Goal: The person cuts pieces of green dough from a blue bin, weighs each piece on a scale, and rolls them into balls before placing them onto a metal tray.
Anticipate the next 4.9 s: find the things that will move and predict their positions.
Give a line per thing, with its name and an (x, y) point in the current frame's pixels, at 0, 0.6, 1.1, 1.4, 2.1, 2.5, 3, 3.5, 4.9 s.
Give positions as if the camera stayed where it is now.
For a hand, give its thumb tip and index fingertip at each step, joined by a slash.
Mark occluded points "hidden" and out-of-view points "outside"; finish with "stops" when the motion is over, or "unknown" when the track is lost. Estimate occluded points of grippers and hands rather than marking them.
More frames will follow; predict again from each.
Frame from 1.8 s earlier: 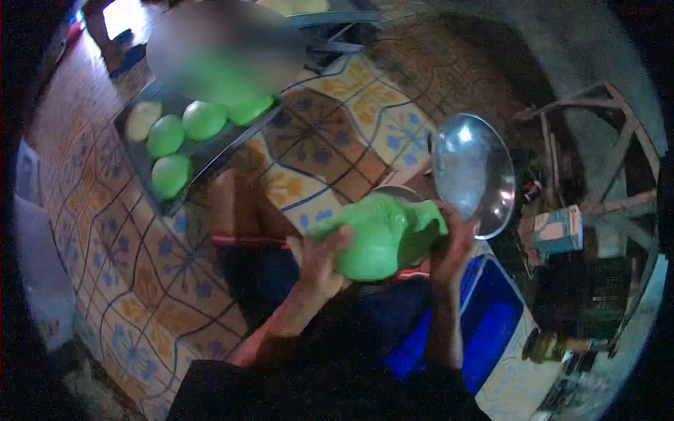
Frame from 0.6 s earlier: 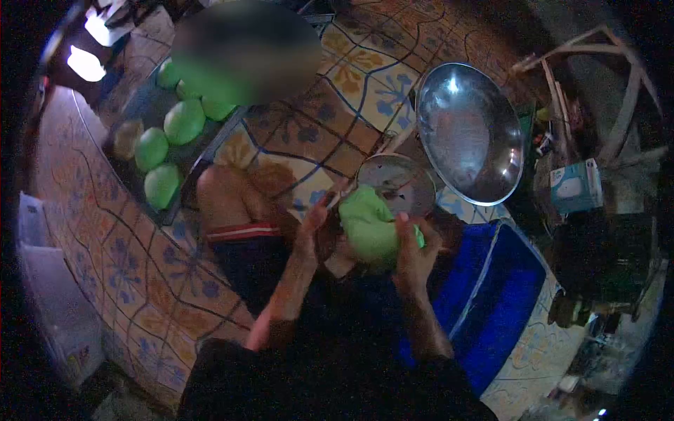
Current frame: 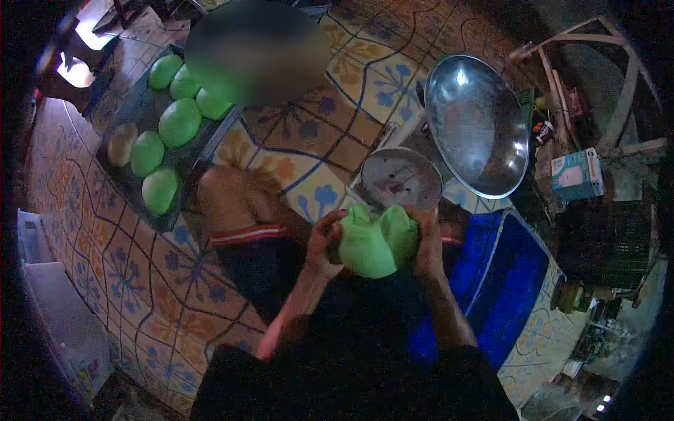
green dough portion: (377, 242) (386, 226) (294, 145) (146, 81) (168, 97) stops
long knife with dark handle: hidden hidden hidden hidden (483, 323) (483, 323) (483, 323) hidden (486, 310)
left hand: (341, 225)/(351, 211) (375, 257)/(375, 203) (243, 205)/(234, 165) (125, 209)/(117, 176) (416, 287)/(426, 265) (374, 176)/(381, 170) (402, 114)/(400, 100) (408, 125)/(401, 115) (546, 262)/(537, 256)
right hand: (405, 210)/(396, 210) (346, 238)/(331, 188) (280, 118)/(268, 108) (137, 63)/(163, 42) (530, 253)/(518, 240) (521, 243)/(500, 226) (539, 243)/(534, 213) (465, 157)/(461, 119) (480, 319)/(483, 312)

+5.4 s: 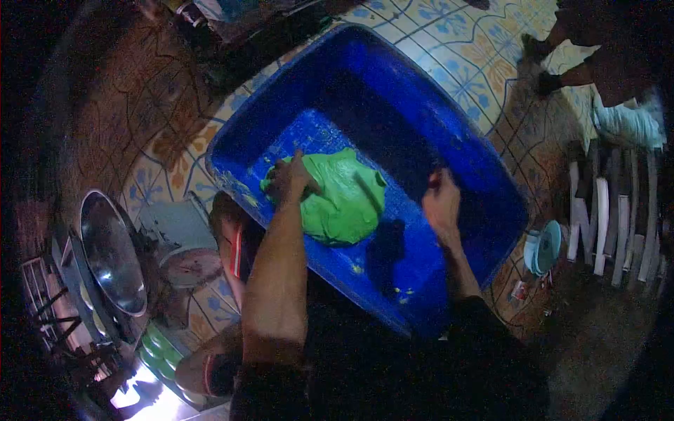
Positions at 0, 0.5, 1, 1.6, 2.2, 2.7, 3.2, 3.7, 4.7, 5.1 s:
green dough portion: (321, 195) (322, 211) (196, 275) (83, 368) (112, 273) (111, 288) (121, 265) (109, 295) (120, 281) (126, 262)
long knife with dark handle: (435, 168) (328, 167) (316, 259) (269, 234) (250, 223) (253, 221) (112, 245) (131, 308) hidden hidden
left hand: (310, 181)/(287, 156) (313, 221)/(318, 188) (177, 284)/(158, 217) unknown
right hand: (426, 181)/(432, 167) (369, 205)/(358, 180) (333, 282)/(324, 264) (297, 272)/(287, 250) (281, 260)/(271, 240) (282, 259)/(274, 238) (150, 275)/(135, 250) (150, 327)/(138, 318) (165, 307)/(143, 303) (107, 276)/(101, 269)

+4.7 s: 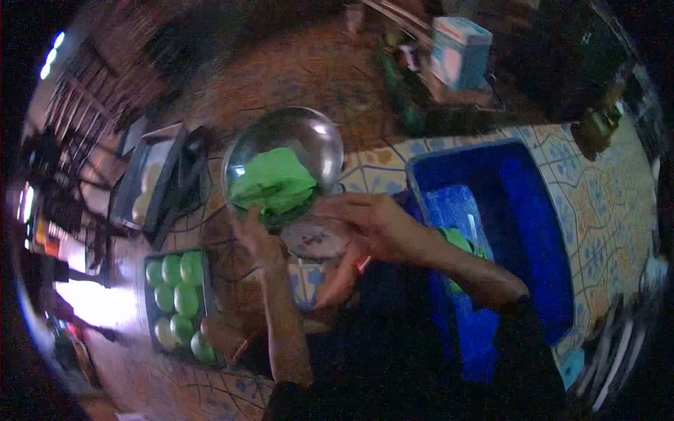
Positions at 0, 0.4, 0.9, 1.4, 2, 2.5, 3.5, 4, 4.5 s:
green dough portion: (273, 182) (278, 175) (269, 286) (282, 290) (301, 294) (302, 289) (299, 276) (256, 245) (166, 140)
left hand: (263, 213)/(246, 199) (264, 190)/(257, 188) (219, 307)/(241, 272) (217, 314)/(232, 287) (243, 311)/(259, 287) (237, 297)/(253, 285) (266, 299)/(226, 273) (202, 297)/(192, 280) (181, 306)/(181, 293)
right hand: (353, 228)/(332, 208) (261, 167)/(253, 158) (237, 270)/(237, 249) (284, 255)/(288, 262) (264, 261)/(269, 254) (251, 285)/(260, 268) (238, 294)/(211, 267) (186, 238)/(185, 230) (167, 240)/(171, 235)

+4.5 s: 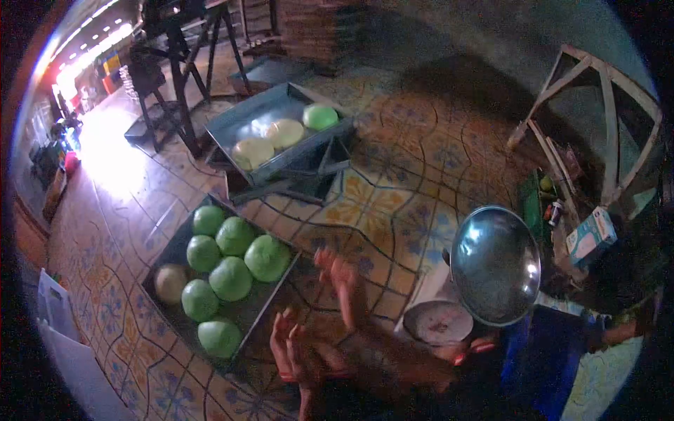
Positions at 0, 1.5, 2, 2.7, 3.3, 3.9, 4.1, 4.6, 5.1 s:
green dough portion: hidden (488, 392) (551, 392) (527, 377) (574, 363) (620, 321) (599, 295) (510, 291) (510, 291)
small green dough scrap: hidden hidden hidden (497, 377) (520, 385) (524, 374) stops
long knife with dark handle: hidden (549, 410) (559, 381) (506, 401) outside (523, 393) (541, 374) (516, 385) (520, 389)
left hand: (282, 333)/(282, 313) (491, 382)/(500, 361) (556, 388)/(559, 383) (522, 358)/(528, 342) (577, 328)/(571, 331) (631, 272)/(641, 245) (608, 241)/(618, 211) (473, 288)/(501, 235) (504, 276)/(505, 258)
right hand: (338, 262)/(327, 248) (546, 415)/(548, 413) (547, 404)/(545, 402) outside outside outside (529, 397)/(520, 401) (507, 401)/(500, 404) (510, 402)/(504, 403)

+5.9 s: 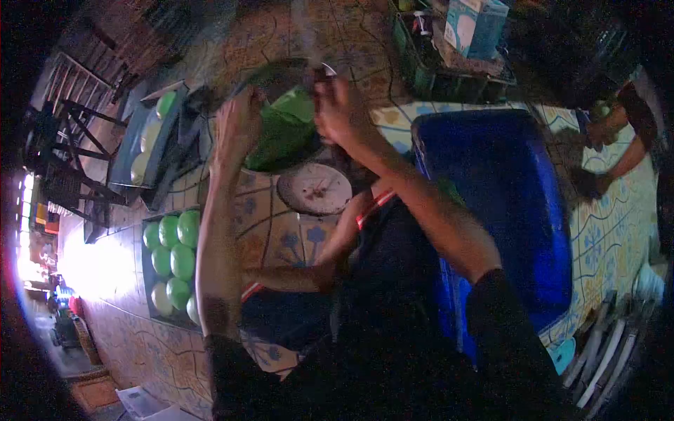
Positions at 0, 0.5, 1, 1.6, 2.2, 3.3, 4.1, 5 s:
long knife with dark handle: (314, 53) (267, 188) (483, 106) (497, 217) (492, 200) (511, 167) (467, 230) (467, 230)
left hand: (258, 100)/(256, 95) (240, 87)/(234, 95) (474, 242)/(471, 179) (399, 248)/(399, 241) (248, 207)/(250, 203) (457, 227)/(459, 190) (229, 215)/(237, 210) (245, 186)/(239, 176)
right hand: (318, 91)/(322, 93) (276, 218)/(275, 204) (479, 130)/(473, 130) (498, 228)/(498, 230) (491, 219)/(490, 219) (503, 193)/(495, 198) (471, 177)/(469, 176) (384, 133)/(381, 131)

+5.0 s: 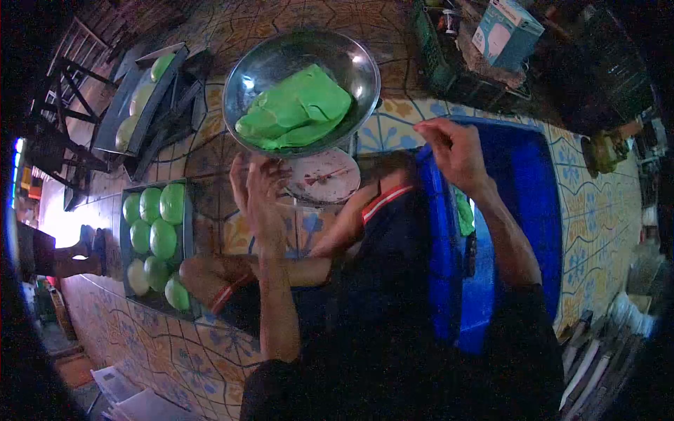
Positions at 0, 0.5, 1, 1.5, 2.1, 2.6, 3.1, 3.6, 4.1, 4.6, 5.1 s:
green dough portion: (294, 108) (294, 108) (290, 102) (370, 17) (337, 211) (330, 217) (301, 231) (289, 255) (259, 267) (260, 225) (78, 152)
left hand: (254, 167)/(244, 153) (259, 174)/(251, 162) (273, 136)/(244, 117) (261, 133)/(242, 135) (299, 225)/(308, 221) (318, 224)/(308, 214) (260, 226)/(265, 216) (247, 247)/(258, 232) (257, 281)/(221, 223) (230, 241)/(216, 221) (144, 286)/(135, 260)
right hand: (424, 131)/(420, 127) (418, 127)/(420, 125) (288, 128)/(274, 117) outside (329, 209)/(344, 197) (312, 209)/(325, 192) (293, 196)/(301, 204) (279, 217)/(286, 225) (234, 247)/(210, 219) (267, 203)/(248, 207) (89, 126)/(101, 116)

